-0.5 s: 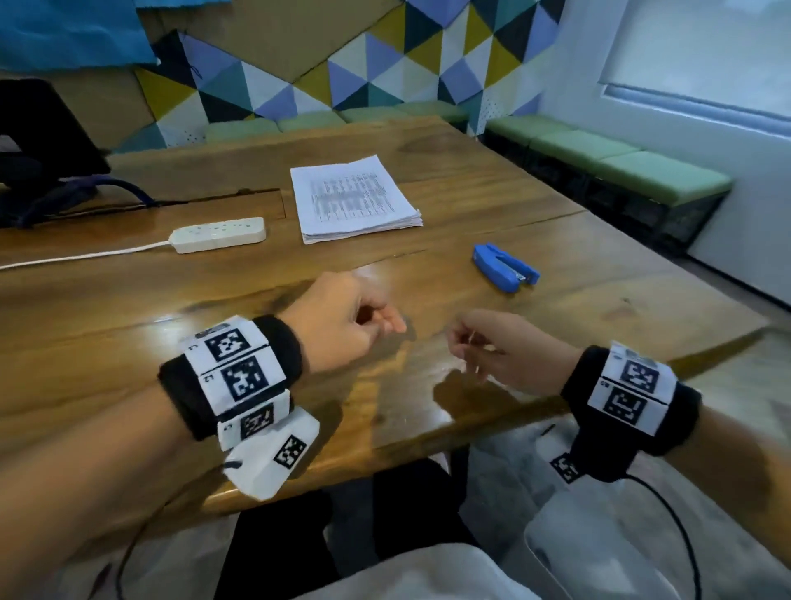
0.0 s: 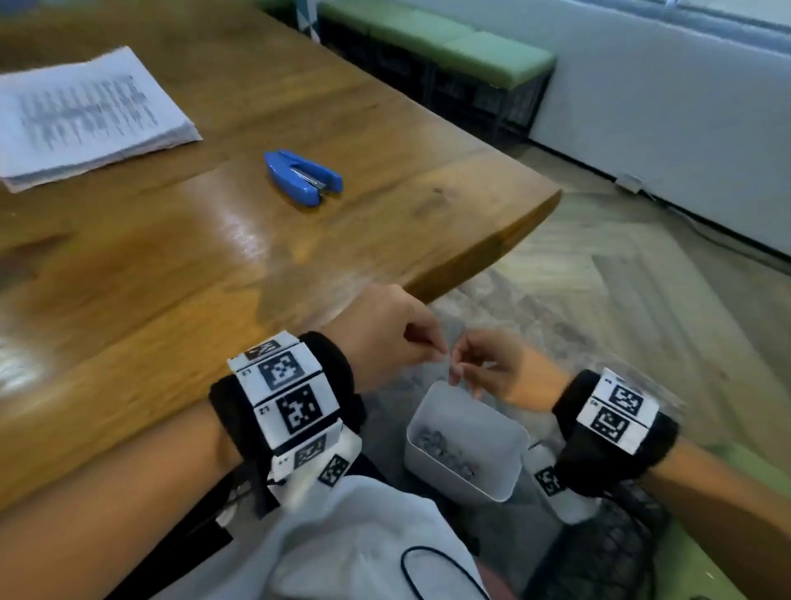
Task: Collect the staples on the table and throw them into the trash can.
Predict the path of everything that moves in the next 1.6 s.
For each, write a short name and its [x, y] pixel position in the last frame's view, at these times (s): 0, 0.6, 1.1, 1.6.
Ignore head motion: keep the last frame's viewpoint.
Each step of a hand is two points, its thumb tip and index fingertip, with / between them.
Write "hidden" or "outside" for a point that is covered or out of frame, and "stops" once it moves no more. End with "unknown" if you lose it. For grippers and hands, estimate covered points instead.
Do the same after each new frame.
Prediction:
left hand: [441, 350]/[444, 348] [480, 389]/[482, 390] [482, 379]/[478, 381] [475, 394]/[483, 385]
right hand: [457, 365]/[457, 372] [499, 422]/[486, 418] [503, 443]/[481, 428] [480, 424]/[486, 435]

